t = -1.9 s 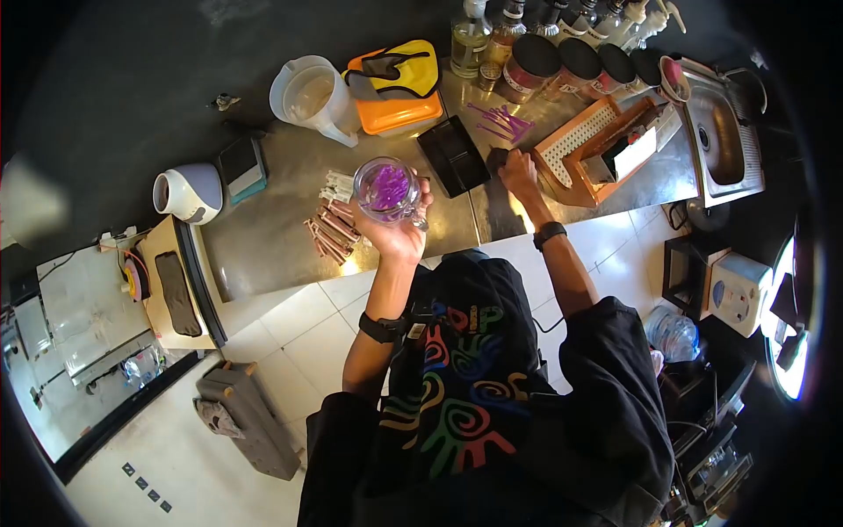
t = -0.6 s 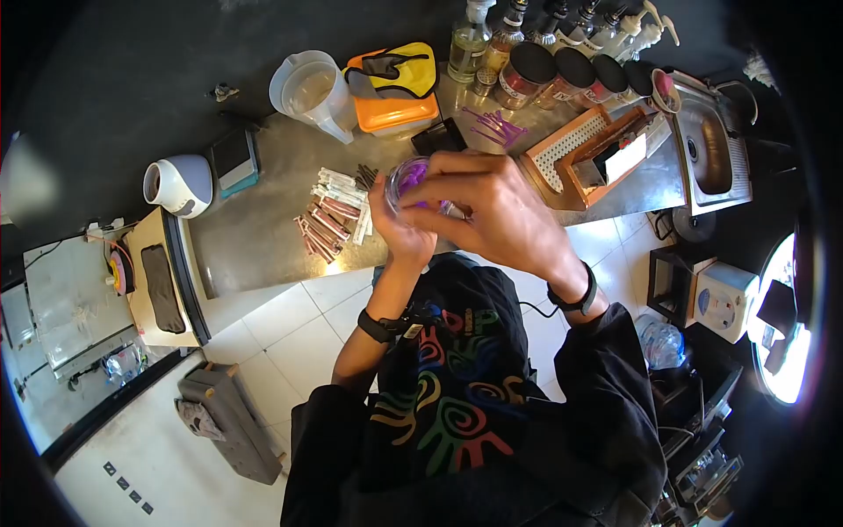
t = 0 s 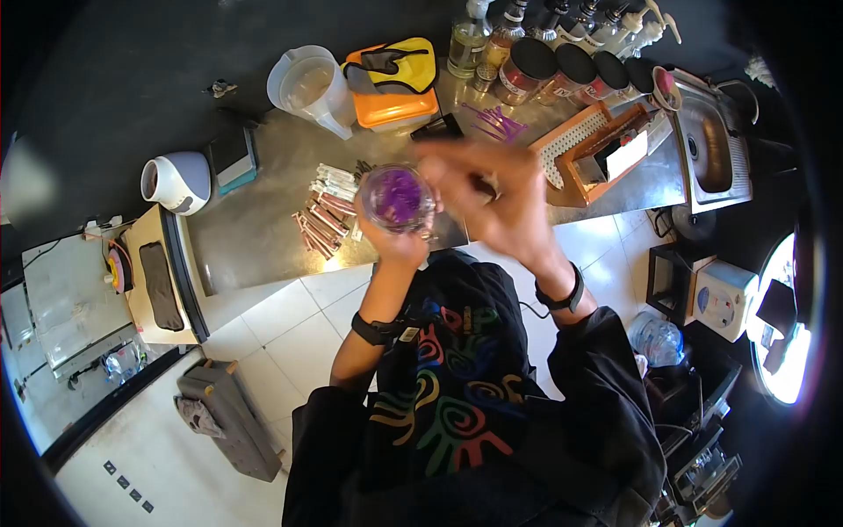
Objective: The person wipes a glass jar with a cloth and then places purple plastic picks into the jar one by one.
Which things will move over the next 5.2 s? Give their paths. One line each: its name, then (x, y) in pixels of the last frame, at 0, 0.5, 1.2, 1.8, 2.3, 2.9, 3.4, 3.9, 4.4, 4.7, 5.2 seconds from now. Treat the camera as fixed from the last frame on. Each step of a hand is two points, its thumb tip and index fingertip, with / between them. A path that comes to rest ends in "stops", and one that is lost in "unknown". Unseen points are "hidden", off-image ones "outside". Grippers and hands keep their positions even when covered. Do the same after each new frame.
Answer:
glass jar with handle: (395, 200) (370, 229) (389, 222) (408, 209) (412, 201) (377, 213) (380, 208) (389, 210) (389, 209) (383, 207) (410, 184)
bunch of purple plastic picks: (499, 123) (488, 120) (496, 117) (518, 110) (440, 175) hidden hidden hidden hidden hidden hidden
bunch of purple plastic picks: hidden hidden hidden (494, 126) (494, 126) (494, 126) (494, 126) (494, 126) (490, 122) (503, 122) (463, 121)
left hand: (355, 183)/(406, 166) (333, 220)/(375, 197) (344, 214)/(391, 194) (363, 201)/(407, 183) (360, 197)/(393, 171) (334, 217)/(376, 187) (336, 211)/(378, 181) (343, 212)/(388, 183) (350, 206)/(388, 188) (343, 209)/(378, 184) (367, 180)/(403, 156)
right hand: (431, 172)/(421, 150) (495, 132)/(500, 115) (502, 118)/(503, 112) (526, 106)/(532, 91) (448, 181)/(450, 156) (503, 163)/(513, 147) (496, 181)/(510, 146) (506, 141)/(512, 135) (490, 130)/(505, 128) (500, 133)/(508, 128) (440, 170)/(447, 155)

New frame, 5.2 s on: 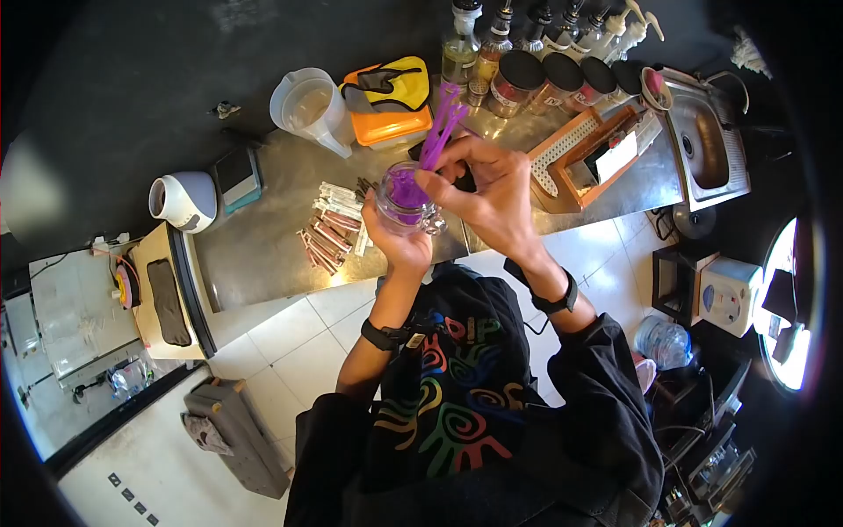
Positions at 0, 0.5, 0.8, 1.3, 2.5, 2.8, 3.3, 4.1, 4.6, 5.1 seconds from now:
glass jar with handle: (406, 196) (405, 198) (405, 197) (406, 200) (416, 203) (412, 205) (405, 209) (407, 203) (415, 229) (409, 218)
purple plastic pick: hidden hidden (411, 187) (429, 175) hidden hidden hidden hidden hidden hidden
purple plastic pick: hidden hidden hidden hidden hidden (420, 168) (390, 197) hidden hidden hidden
left hand: (365, 194)/(398, 170) (357, 197)/(388, 173) (359, 196)/(390, 172) (357, 199)/(393, 178) (367, 200)/(402, 175) (362, 203)/(398, 176) (361, 202)/(397, 175) (356, 199)/(401, 175) (366, 208)/(409, 175) (359, 210)/(401, 186)
right hand: (428, 179)/(434, 165) (436, 201)/(436, 142) (435, 191)/(433, 180) (459, 155)/(468, 147) (427, 162)/(444, 156) (440, 140)/(454, 143) (411, 211)/(419, 194) (420, 157)/(434, 151) (395, 208)/(403, 186) (425, 197)/(426, 183)

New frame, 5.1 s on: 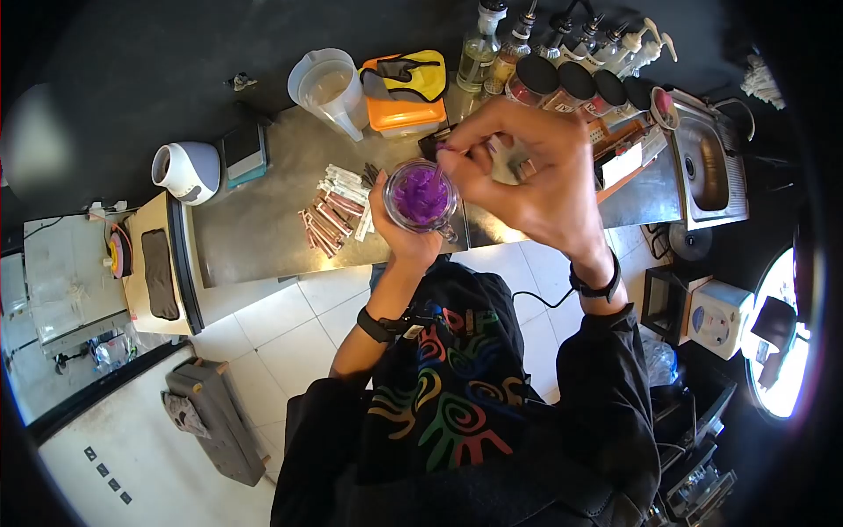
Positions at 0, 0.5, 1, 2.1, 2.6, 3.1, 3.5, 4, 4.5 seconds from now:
glass jar with handle: (421, 196) (401, 196) (398, 226) (413, 185) (414, 193) (417, 195) (404, 208) (410, 202) (395, 193)
left hand: (373, 184)/(418, 165) (361, 179)/(404, 160) (360, 206)/(399, 194) (372, 177)/(416, 163) (370, 184)/(405, 166) (367, 181)/(404, 166) (359, 187)/(400, 166) (358, 187)/(402, 166) (358, 186)/(407, 167)
right hand: (455, 161)/(456, 148) (465, 130)/(465, 100) (481, 140)/(486, 125) (452, 173)/(455, 158) (445, 197)/(446, 166) (460, 187)/(458, 170) (444, 225)/(448, 205) (481, 185)/(470, 164) (427, 234)/(407, 145)

